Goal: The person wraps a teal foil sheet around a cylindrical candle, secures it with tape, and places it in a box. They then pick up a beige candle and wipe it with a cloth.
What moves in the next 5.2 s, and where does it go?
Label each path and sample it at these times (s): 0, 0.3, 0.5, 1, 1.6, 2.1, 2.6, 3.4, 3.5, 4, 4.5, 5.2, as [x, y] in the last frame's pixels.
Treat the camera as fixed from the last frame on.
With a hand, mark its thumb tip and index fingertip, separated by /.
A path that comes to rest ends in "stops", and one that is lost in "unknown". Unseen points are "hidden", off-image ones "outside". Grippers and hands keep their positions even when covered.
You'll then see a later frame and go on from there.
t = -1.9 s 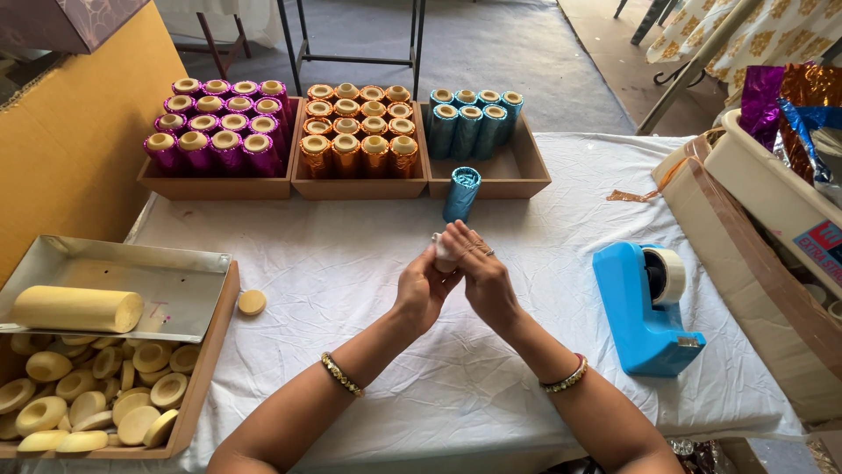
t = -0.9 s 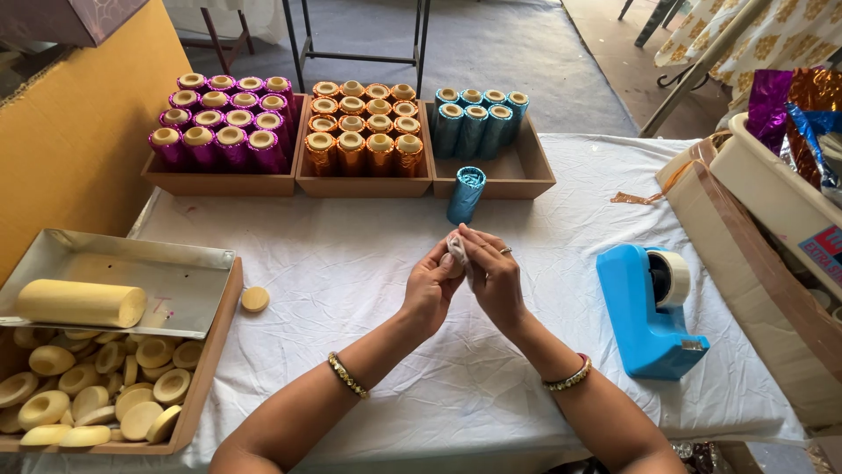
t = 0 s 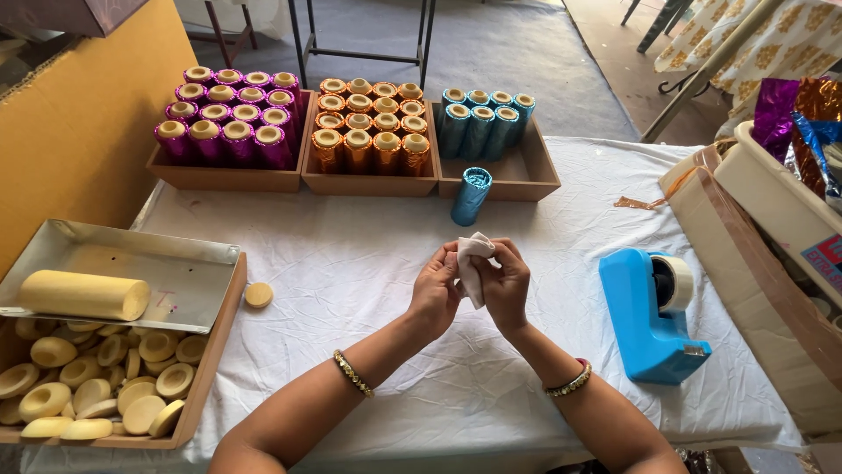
small white cloth: [472, 263] [456, 272] [457, 272] [456, 271] [441, 296] [444, 290] [455, 287] [468, 291] [470, 291] [477, 293] stops
round beige candle cap: hidden hidden hidden [442, 262] [436, 264] [440, 271] [443, 279] [470, 234] [474, 226] [491, 197] [473, 175] [468, 177]
left hand: [448, 249]/[467, 245] [426, 238]/[461, 231] [433, 245]/[466, 236] [411, 231]/[458, 239] [423, 237]/[463, 248] [432, 243]/[478, 243] [439, 247]/[473, 243] [432, 237]/[453, 222] [433, 237]/[461, 232] [455, 242]/[471, 238] [482, 268]/[482, 249] [480, 270]/[482, 251]
right hand: [474, 255]/[473, 251] [463, 263]/[463, 254] [464, 263]/[464, 253] [458, 271]/[454, 262] [439, 292]/[433, 280] [448, 282]/[445, 271] [456, 270]/[454, 265] [456, 275]/[452, 249] [454, 278]/[446, 258] [502, 208]/[498, 190] [476, 174]/[478, 173] [483, 184]/[466, 175]

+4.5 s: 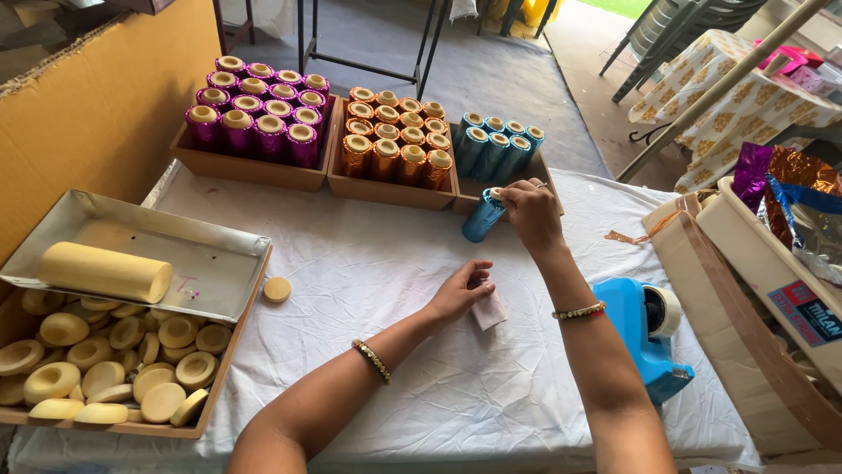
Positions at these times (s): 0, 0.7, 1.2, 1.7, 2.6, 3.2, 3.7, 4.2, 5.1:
teal foil-wrapped candle: [483, 216] [483, 216] [483, 216] [483, 216] [481, 217] [545, 163] [532, 165] [529, 162] [538, 163]
round beige candle cap: [496, 195] [491, 196] [490, 194] [493, 198] [492, 200] [563, 144] [543, 147] [538, 146] [549, 147]
right hand: [499, 194]/[500, 194] [504, 205]/[489, 194] [503, 207]/[488, 195] [507, 209]/[490, 195] [470, 223]/[512, 182] [535, 163]/[590, 130] [522, 169]/[562, 131] [516, 165]/[549, 143] [520, 166]/[576, 118]

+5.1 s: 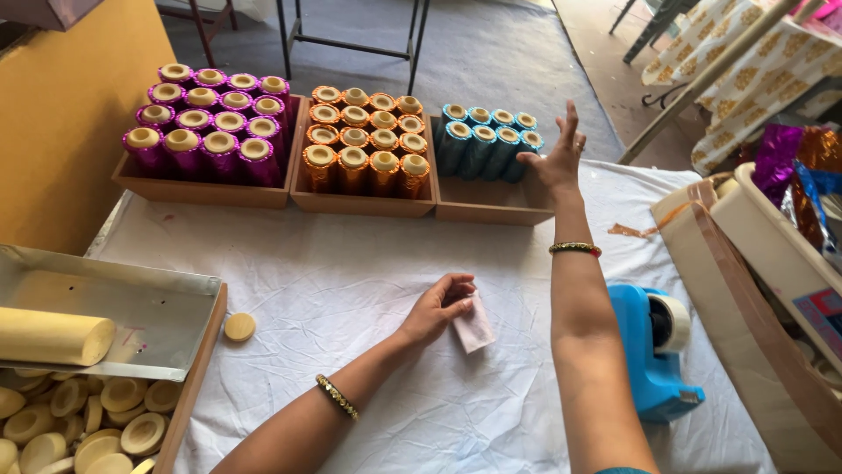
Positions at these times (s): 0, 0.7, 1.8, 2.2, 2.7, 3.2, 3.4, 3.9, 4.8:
small white cloth: [472, 324] [476, 331] [490, 333] [487, 329] [484, 331] [492, 302] [458, 310] [457, 308] [448, 288]
beige cylindrical candle: [46, 337] [46, 337] [46, 337] [46, 337] [95, 316] [453, 265] [448, 263] [495, 260] hidden
left hand: [470, 302]/[475, 281] [450, 286]/[452, 263] outside outside [90, 341]/[142, 303] [449, 277]/[421, 251] [437, 268]/[414, 256] [439, 271]/[433, 255] [490, 324]/[477, 314]
right hand: [515, 160]/[574, 102] [469, 321]/[464, 278] [475, 316]/[473, 298] [471, 309]/[471, 294] [467, 311]/[466, 296] [489, 272]/[497, 271] [476, 283]/[480, 273] [514, 266]/[524, 269] [474, 301]/[471, 289]

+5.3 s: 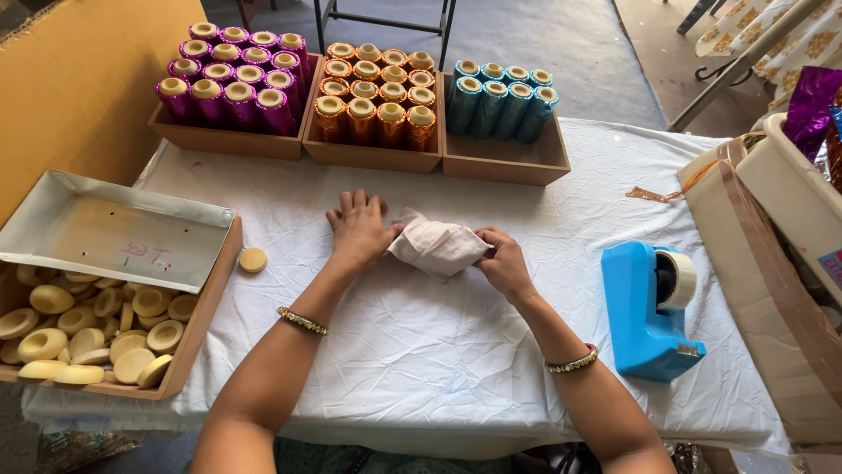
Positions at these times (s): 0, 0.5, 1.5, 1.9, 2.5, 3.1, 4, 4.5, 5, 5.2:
small white cloth: [437, 245] [428, 240] [435, 231] [461, 241] hidden hidden [419, 241] [395, 238] [356, 226] [368, 232]
beige cylindrical candle: hidden [449, 240] [431, 244] [418, 246] [423, 246] [415, 252] [419, 249] [405, 242] [404, 233] [400, 239]
left hand: [404, 222]/[384, 203] [416, 198]/[408, 205] [447, 239]/[438, 230] [457, 233]/[453, 242] [457, 232]/[454, 246] [460, 242]/[452, 248] [446, 224]/[434, 247] [424, 217]/[425, 229] [407, 207]/[401, 220] [432, 223]/[424, 233]
right hand: [467, 257]/[465, 243] [462, 254]/[468, 255] [455, 260]/[467, 255] [449, 263]/[448, 262] [444, 272]/[447, 270] [444, 272]/[445, 269] [439, 266]/[444, 268] [422, 255]/[433, 249] [426, 241]/[427, 242] [417, 260]/[424, 252]

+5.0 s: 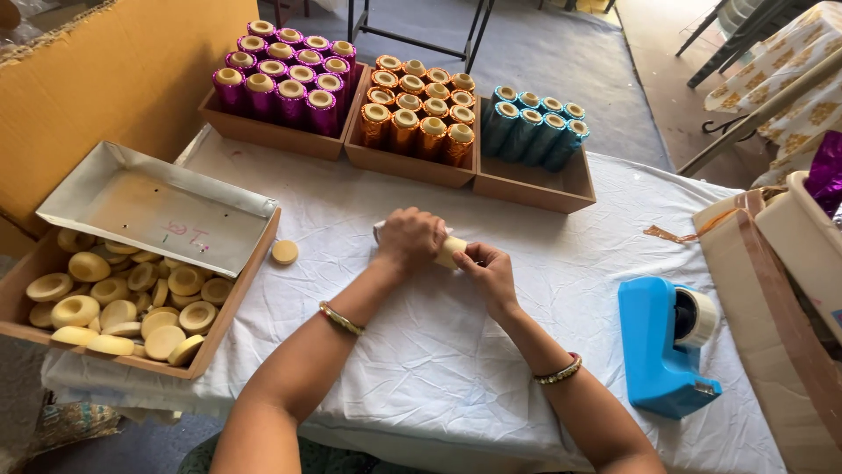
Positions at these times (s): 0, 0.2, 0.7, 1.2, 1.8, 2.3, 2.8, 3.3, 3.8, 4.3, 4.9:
small white cloth: [392, 233] [405, 241] [392, 241] [399, 240] [392, 238] [409, 243] [403, 247] [385, 242] [396, 231] [402, 244] [407, 245]
left hand: [442, 220]/[433, 232] [468, 239]/[456, 247] [450, 229]/[441, 239] [441, 221]/[434, 240] [450, 224]/[443, 245] [474, 239]/[460, 258] [470, 239]/[461, 253] [445, 223]/[438, 240] [458, 229]/[452, 247] [472, 241]/[461, 259] [477, 248]/[466, 262]
right hand: [455, 256]/[456, 257] [447, 273]/[455, 266] [458, 267]/[463, 266] [458, 267]/[465, 265] [463, 263]/[466, 269] [458, 277]/[455, 276] [449, 279]/[461, 274] [458, 267]/[468, 259] [463, 271]/[465, 275] [456, 276]/[453, 274] [449, 281]/[453, 270]

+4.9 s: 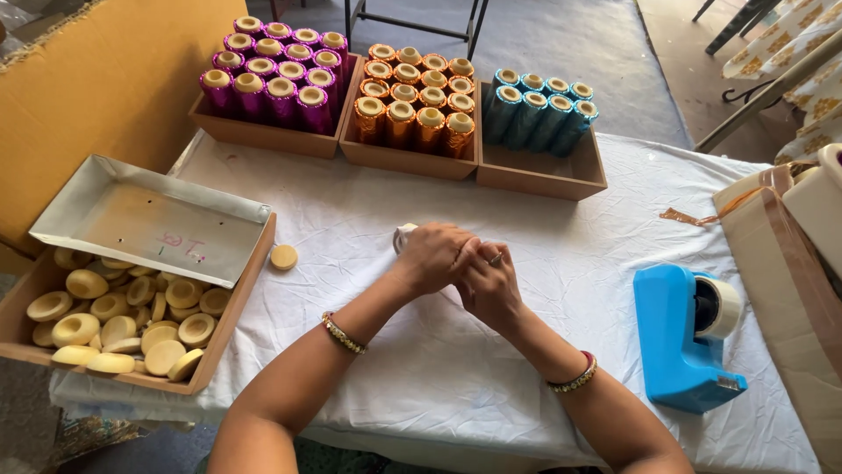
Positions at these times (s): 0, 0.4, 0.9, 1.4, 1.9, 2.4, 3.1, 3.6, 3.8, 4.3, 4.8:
small white cloth: [404, 237] [379, 234] [383, 232] [420, 240] [452, 242] [494, 245] [492, 246] [485, 262] [482, 269] hidden hidden
beige cylindrical candle: [434, 248] [435, 240] [435, 245] [449, 255] [466, 259] hidden hidden hidden hidden hidden hidden
left hand: [476, 237]/[466, 251] [448, 217]/[438, 234] [443, 211]/[443, 233] [415, 189]/[433, 213] [473, 233]/[483, 211] [486, 248]/[483, 239] [494, 240]/[483, 243] [497, 266]/[497, 251] [491, 245]/[485, 246] [496, 259]/[498, 245] [491, 255]/[494, 240]
right hand: [449, 272]/[453, 260] [454, 257]/[462, 252] [456, 263]/[461, 266] [452, 275]/[447, 233] [457, 273]/[463, 243] [450, 274]/[458, 262] [448, 283]/[454, 250] [462, 267]/[463, 244] [443, 279]/[450, 253] [457, 268]/[466, 239] [451, 276]/[459, 249]

